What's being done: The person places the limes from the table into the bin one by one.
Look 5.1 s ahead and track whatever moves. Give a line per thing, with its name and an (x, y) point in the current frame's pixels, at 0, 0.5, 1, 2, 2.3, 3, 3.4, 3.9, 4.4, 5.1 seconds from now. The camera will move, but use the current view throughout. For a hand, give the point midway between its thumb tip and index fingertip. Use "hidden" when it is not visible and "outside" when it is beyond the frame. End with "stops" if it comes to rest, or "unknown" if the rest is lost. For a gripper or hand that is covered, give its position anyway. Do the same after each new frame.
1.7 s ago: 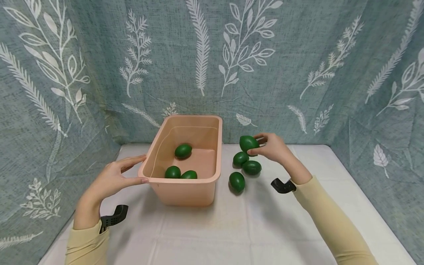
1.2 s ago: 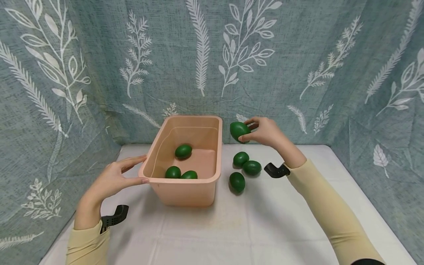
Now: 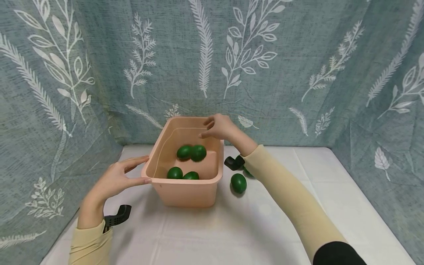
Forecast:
green lime: (239, 183) (239, 183) (239, 183) (239, 183) (239, 183) (238, 182) (239, 183) (244, 174) (246, 159) (242, 140)
right hand: (194, 130) (207, 131) (223, 141) (235, 171) (233, 176) (230, 180) (231, 180) (235, 171) (237, 157) (233, 139)

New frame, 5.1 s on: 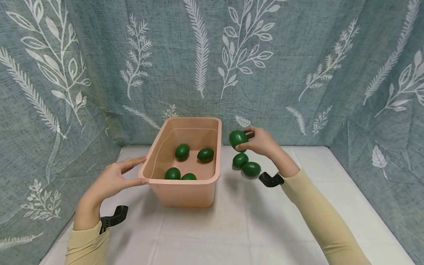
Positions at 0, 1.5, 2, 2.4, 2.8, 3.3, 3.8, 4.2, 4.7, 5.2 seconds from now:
green lime: (239, 140) (183, 162) stops
right hand: (230, 139) (188, 132) (209, 136) (226, 141) (237, 149) (245, 156) (244, 163) (240, 165) (242, 167) (244, 166)

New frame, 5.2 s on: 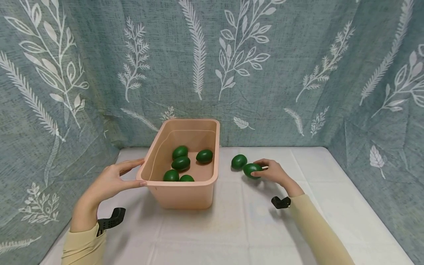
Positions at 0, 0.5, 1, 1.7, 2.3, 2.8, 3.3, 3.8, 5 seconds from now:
green lime: (252, 171) (250, 160) (237, 147) (214, 134) (192, 133) (192, 172) stops
right hand: (243, 167) (239, 157) (229, 145) (208, 132) (188, 130) (184, 129) (204, 131) (221, 141) (232, 156)

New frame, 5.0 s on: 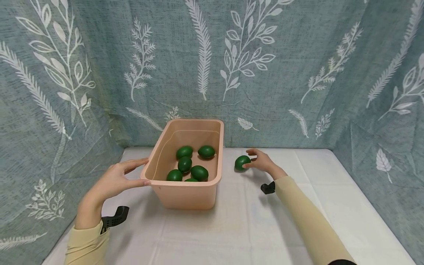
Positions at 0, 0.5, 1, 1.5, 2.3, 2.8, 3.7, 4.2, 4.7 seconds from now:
green lime: (242, 163) (243, 165) (242, 166) (242, 166) (253, 158) (250, 147) (219, 130) (203, 162) (203, 162)
right hand: (235, 157) (233, 161) (234, 163) (234, 164) (244, 156) (241, 146) (211, 129) (198, 130) (216, 131)

